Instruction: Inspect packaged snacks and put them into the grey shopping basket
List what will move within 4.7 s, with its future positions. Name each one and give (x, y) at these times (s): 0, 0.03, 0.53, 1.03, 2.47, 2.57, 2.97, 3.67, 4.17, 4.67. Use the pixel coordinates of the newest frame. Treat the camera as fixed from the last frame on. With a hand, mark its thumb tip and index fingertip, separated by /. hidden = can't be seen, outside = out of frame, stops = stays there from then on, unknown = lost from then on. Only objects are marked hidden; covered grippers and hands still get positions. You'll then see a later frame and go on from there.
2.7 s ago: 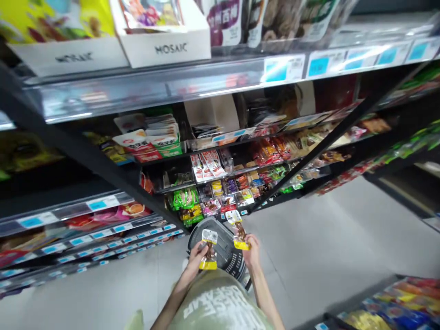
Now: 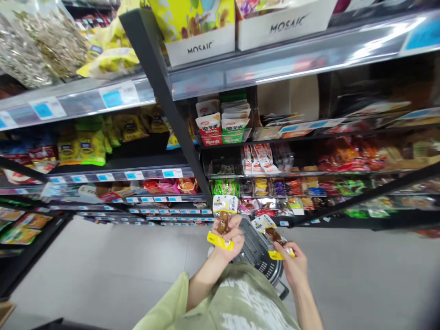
small snack packet with white top and yellow bottom: (273, 236) (273, 236) (272, 235) (276, 234) (293, 264) (291, 248) (266, 231) (269, 237) (275, 241) (276, 241)
left hand: (221, 216)/(227, 226) (220, 217)/(227, 226) (217, 214)/(226, 225) (225, 213)/(230, 221) (251, 230)/(248, 229) (259, 253)/(256, 249) (263, 227)/(264, 225) (269, 232)/(270, 230) (274, 237)/(274, 234) (269, 236)/(265, 221)

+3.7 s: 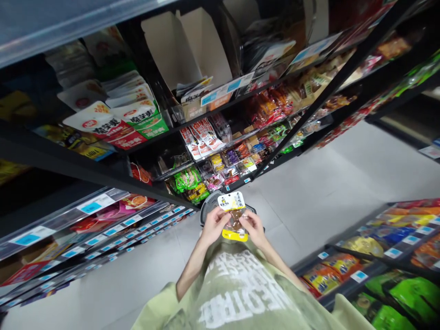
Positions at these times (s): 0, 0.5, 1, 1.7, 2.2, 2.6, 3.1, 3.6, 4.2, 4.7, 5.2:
small snack packet with white top and yellow bottom: (234, 217) (239, 219) (240, 217) (235, 210) (235, 211) (235, 211) (234, 211) (237, 212) (229, 204) (202, 199) hidden
left hand: (231, 214)/(233, 209) (237, 216)/(237, 211) (233, 216)/(226, 204) (226, 215)/(228, 208) (225, 217)/(227, 209) (224, 216)/(226, 210) (223, 216)/(226, 209) (235, 226)/(244, 218) (231, 227)/(236, 216) unknown
right hand: (239, 218)/(245, 224) (244, 218)/(250, 225) (244, 218)/(249, 225) (237, 228)/(235, 229) (238, 228)/(235, 228) (237, 228)/(235, 228) (237, 227)/(235, 224) (241, 226)/(240, 207) (236, 213)/(236, 209) (205, 197)/(206, 201) (218, 239)/(218, 242)

